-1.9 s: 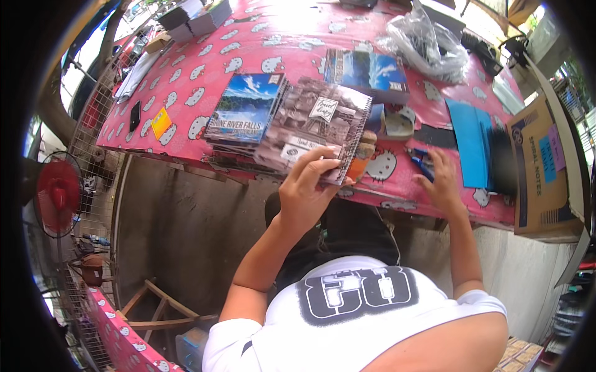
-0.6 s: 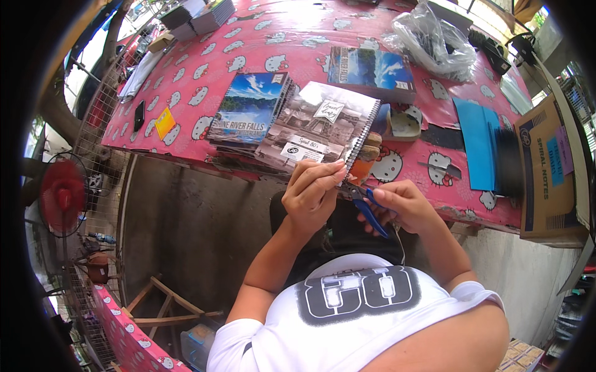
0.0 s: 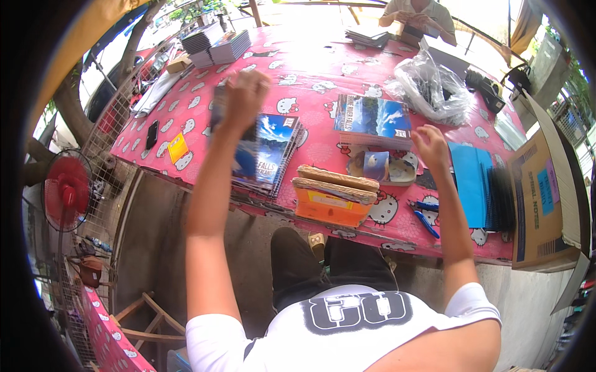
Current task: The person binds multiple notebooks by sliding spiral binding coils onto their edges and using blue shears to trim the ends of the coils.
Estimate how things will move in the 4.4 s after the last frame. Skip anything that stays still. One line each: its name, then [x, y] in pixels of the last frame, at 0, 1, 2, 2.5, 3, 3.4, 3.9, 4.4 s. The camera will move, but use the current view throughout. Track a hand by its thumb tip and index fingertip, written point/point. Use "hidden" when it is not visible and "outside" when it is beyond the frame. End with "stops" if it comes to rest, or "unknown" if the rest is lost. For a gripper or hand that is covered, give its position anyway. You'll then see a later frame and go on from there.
spiral notebook with waterfall cover: [237, 135] [252, 146] stops
spiral notebook with waterfall cover: [376, 116] [385, 119] [353, 178] [340, 175] [336, 192] [338, 191] [339, 180] [371, 184]
left hand: [268, 82]/[266, 80] [321, 137]/[314, 125] [340, 175]/[328, 140] [380, 178]/[382, 165] [368, 218]/[370, 206] [372, 215]/[372, 204] [381, 191]/[376, 180] [357, 210]/[359, 192]
right hand: [411, 135]/[421, 127] [416, 139]/[424, 131] [479, 170]/[486, 168] [492, 166]/[493, 163] [402, 212]/[394, 202] [403, 204]/[393, 199] [397, 196]/[397, 184] [375, 202]/[378, 186]

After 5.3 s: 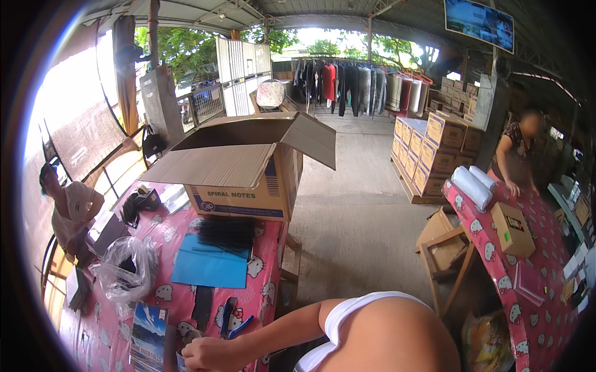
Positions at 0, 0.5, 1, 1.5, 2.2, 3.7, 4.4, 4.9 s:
spiral notebook with waterfall cover: outside [185, 370] outside outside outside outside stops
slipper with blue strap: [187, 333] [187, 333] [187, 333] [187, 344] [185, 336] outside [180, 346] [185, 357]
black spiral binding coil: hidden hidden outside [202, 371] [202, 370] outside outside outside
right hand: outside/[198, 368] outside outside [196, 334]/[185, 325] [193, 343]/[173, 341] outside [196, 339]/[186, 334] [192, 342]/[177, 330]

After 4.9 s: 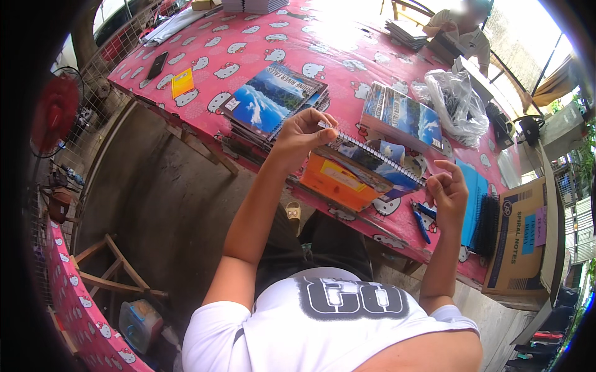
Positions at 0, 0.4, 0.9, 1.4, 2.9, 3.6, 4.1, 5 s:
spiral notebook with waterfall cover: [372, 162] [374, 160] [373, 160] [373, 161] [366, 150] [339, 147] [326, 106] [270, 91]
spiral notebook with waterfall cover: [405, 115] [405, 115] [405, 115] [405, 115] [405, 115] [405, 115] [405, 115] [417, 111]
blue shears: [421, 218] [421, 218] [421, 218] [421, 218] [421, 218] [390, 216] [419, 206] [423, 213]
black spiral binding coil: [377, 154] [376, 150] [376, 153] [377, 154] [375, 139] [384, 167] hidden hidden
left hand: [333, 136]/[331, 121] [330, 134]/[329, 119] [332, 138]/[331, 125] [331, 137]/[329, 124] [332, 121]/[323, 104] [369, 196]/[368, 193] [286, 109]/[277, 105] [313, 106]/[297, 80]
right hand: [430, 178]/[438, 163] [434, 174]/[434, 168] [425, 190]/[433, 189] [425, 190]/[427, 182] [426, 200]/[436, 190] [388, 229]/[402, 201] [415, 212]/[420, 197] [436, 137]/[453, 131]

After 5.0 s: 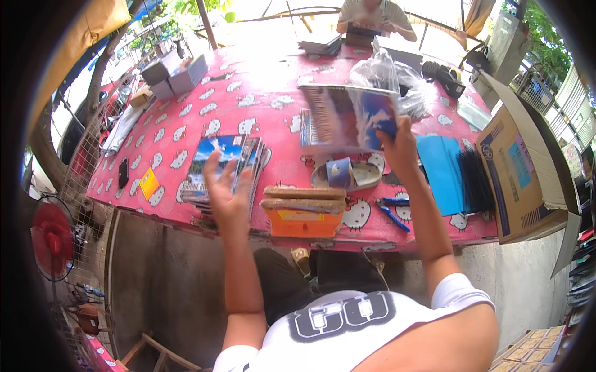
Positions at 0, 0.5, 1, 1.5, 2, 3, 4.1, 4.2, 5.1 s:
spiral notebook with waterfall cover: [350, 117] [309, 191] [307, 189] [309, 191] [301, 193] [298, 202] [299, 202] [300, 197] [296, 197]
left hand: [246, 169]/[226, 152] [278, 191]/[246, 163] [263, 195]/[231, 177] [287, 197]/[257, 172] [268, 199]/[232, 179] [340, 206]/[344, 197] [351, 208]/[349, 197] [349, 199]/[346, 187] [347, 203]/[347, 196]
right hand: [378, 132]/[392, 117] [359, 211]/[361, 187] [439, 346]/[415, 313] [459, 332]/[440, 324] [387, 190]/[401, 159] [408, 177]/[402, 160] [377, 208]/[367, 201] [375, 202]/[368, 191] [365, 196]/[363, 189]

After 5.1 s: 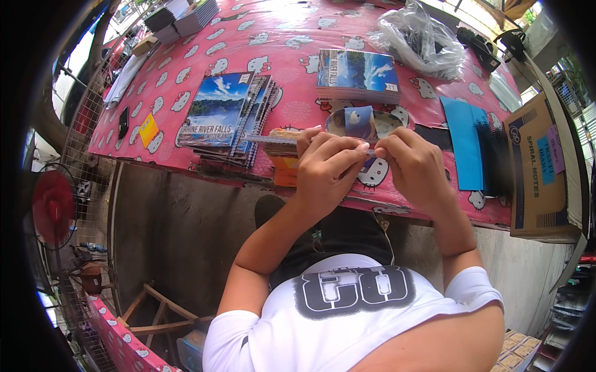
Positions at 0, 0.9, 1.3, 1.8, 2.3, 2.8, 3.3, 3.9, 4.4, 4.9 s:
spiral notebook with waterfall cover: [303, 145] [318, 142] [319, 138] [323, 144] [324, 142] [325, 141] [256, 115] [291, 138] [301, 102] [211, 106]
blue shears: [411, 173] [411, 173] [411, 173] [411, 173] [411, 173] [411, 173] [416, 169] [360, 199] [388, 165] [421, 173]
slipper with blue strap: [365, 124] [405, 120] [413, 102] [368, 103] [308, 105] [364, 115] [372, 127] stops
black spiral binding coil: [377, 152] [388, 151] [384, 142] [375, 142] [341, 134] [333, 133] [310, 120] [335, 143] hidden hidden
left hand: [362, 157]/[363, 150] [362, 149]/[347, 131] [331, 144]/[313, 131] [309, 137]/[287, 122] [281, 134]/[261, 112] [273, 137]/[265, 121] [295, 204]/[265, 204] [313, 183]/[318, 172] [242, 126]/[228, 120] [234, 58]/[223, 45]
right hand: [383, 152]/[382, 143] [390, 130]/[386, 110] [380, 131]/[374, 111] [352, 122]/[341, 100] [333, 119]/[317, 96] [386, 139]/[389, 121] [414, 180]/[424, 161] [358, 214]/[362, 181] [387, 183]/[388, 163] [399, 98]/[411, 90]

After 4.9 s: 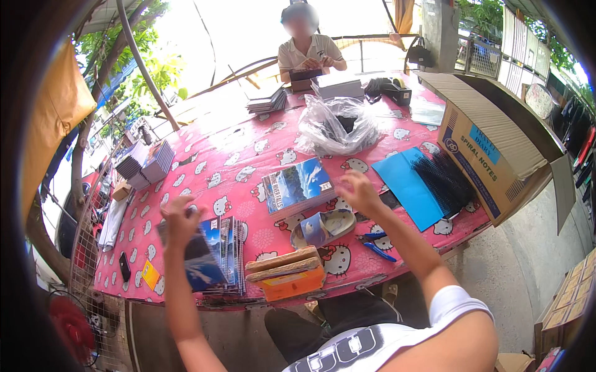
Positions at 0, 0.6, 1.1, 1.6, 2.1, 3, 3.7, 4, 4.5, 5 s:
spiral notebook with waterfall cover: [297, 185] [309, 174] [298, 266] [283, 257] [282, 258] [282, 258] [279, 263] [286, 271] [284, 270] [281, 260]
black spiral binding coil: hidden hidden hidden hidden hidden hidden [374, 195] [342, 252] [338, 252] [346, 239]
left hand: [201, 211]/[189, 201] [213, 234]/[195, 217] [242, 267]/[238, 261] [255, 270]/[214, 249] [232, 276]/[198, 267] [231, 277]/[203, 267] [317, 257]/[307, 241] [322, 279]/[320, 271] [324, 271]/[319, 264] [318, 249]/[314, 242]
right hand: [335, 191]/[343, 178] [334, 176]/[342, 165] [327, 257]/[328, 241] [329, 261]/[325, 245] [384, 196]/[388, 184] [438, 168]/[438, 161] [373, 198]/[366, 189] [348, 259]/[331, 254] [346, 254]/[332, 254] [336, 247]/[332, 236]

